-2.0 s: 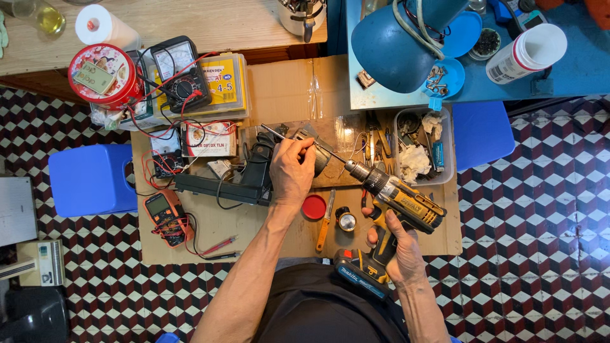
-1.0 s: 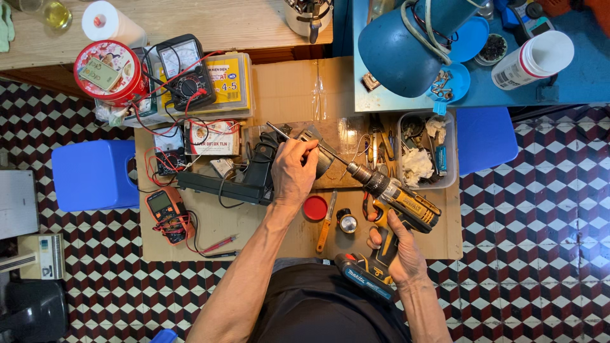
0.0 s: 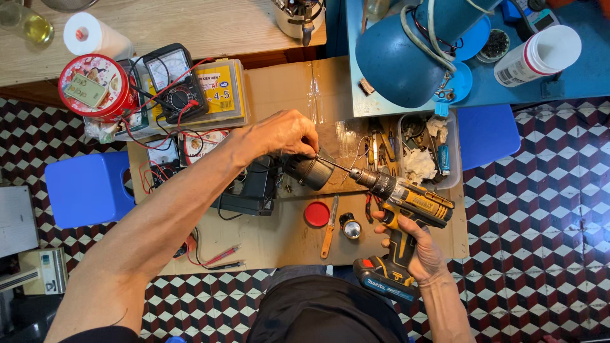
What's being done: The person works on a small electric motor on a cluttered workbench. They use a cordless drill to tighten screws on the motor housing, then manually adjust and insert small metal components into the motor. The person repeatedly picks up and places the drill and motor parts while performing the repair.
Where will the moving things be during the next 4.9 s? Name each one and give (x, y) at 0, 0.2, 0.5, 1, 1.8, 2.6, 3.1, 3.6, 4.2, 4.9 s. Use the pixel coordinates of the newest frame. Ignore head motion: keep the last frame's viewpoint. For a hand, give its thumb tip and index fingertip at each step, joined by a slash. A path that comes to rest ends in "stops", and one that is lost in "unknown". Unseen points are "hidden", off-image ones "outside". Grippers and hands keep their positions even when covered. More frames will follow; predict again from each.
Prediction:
yellow and black cordless drill: (407, 204) (406, 207) (403, 209) (406, 208) (405, 203) (406, 202) (402, 205) (412, 205) (413, 198) (461, 237)
left hand: (310, 154)/(318, 148) (309, 155)/(316, 150) (309, 155)/(315, 150) (309, 156)/(316, 151) (305, 157)/(312, 153) (307, 157)/(305, 156) (324, 192)/(309, 148) (322, 179)/(283, 133) (323, 178)/(289, 131) (345, 186)/(314, 150)
right hand: (402, 219)/(388, 203) (401, 221)/(389, 208) (398, 223)/(386, 211) (399, 220)/(387, 210) (399, 216)/(386, 201) (399, 214)/(388, 203) (393, 217)/(381, 206) (399, 219)/(395, 200) (392, 214)/(392, 198) (439, 250)/(437, 226)

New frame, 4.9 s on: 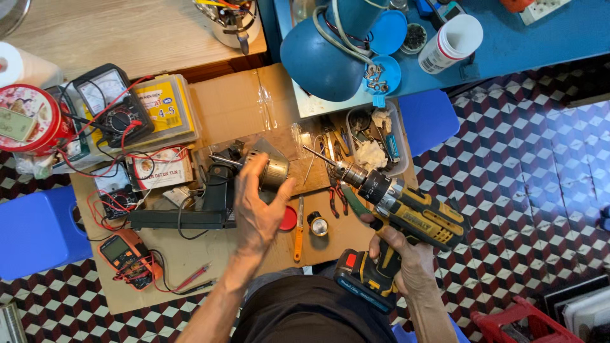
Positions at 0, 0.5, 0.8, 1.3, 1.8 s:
yellow and black cordless drill: (405, 213) (379, 220) (374, 235) (367, 256) (400, 220)
left hand: (297, 183)/(263, 152) (314, 147)/(346, 153) (339, 157)/(366, 171) (350, 177)/(344, 196) (311, 200)/(319, 188)
right hand: (387, 228)/(384, 207) (355, 241)/(358, 224) (361, 237)/(363, 219) (364, 250)/(365, 232) (377, 236)/(377, 213)

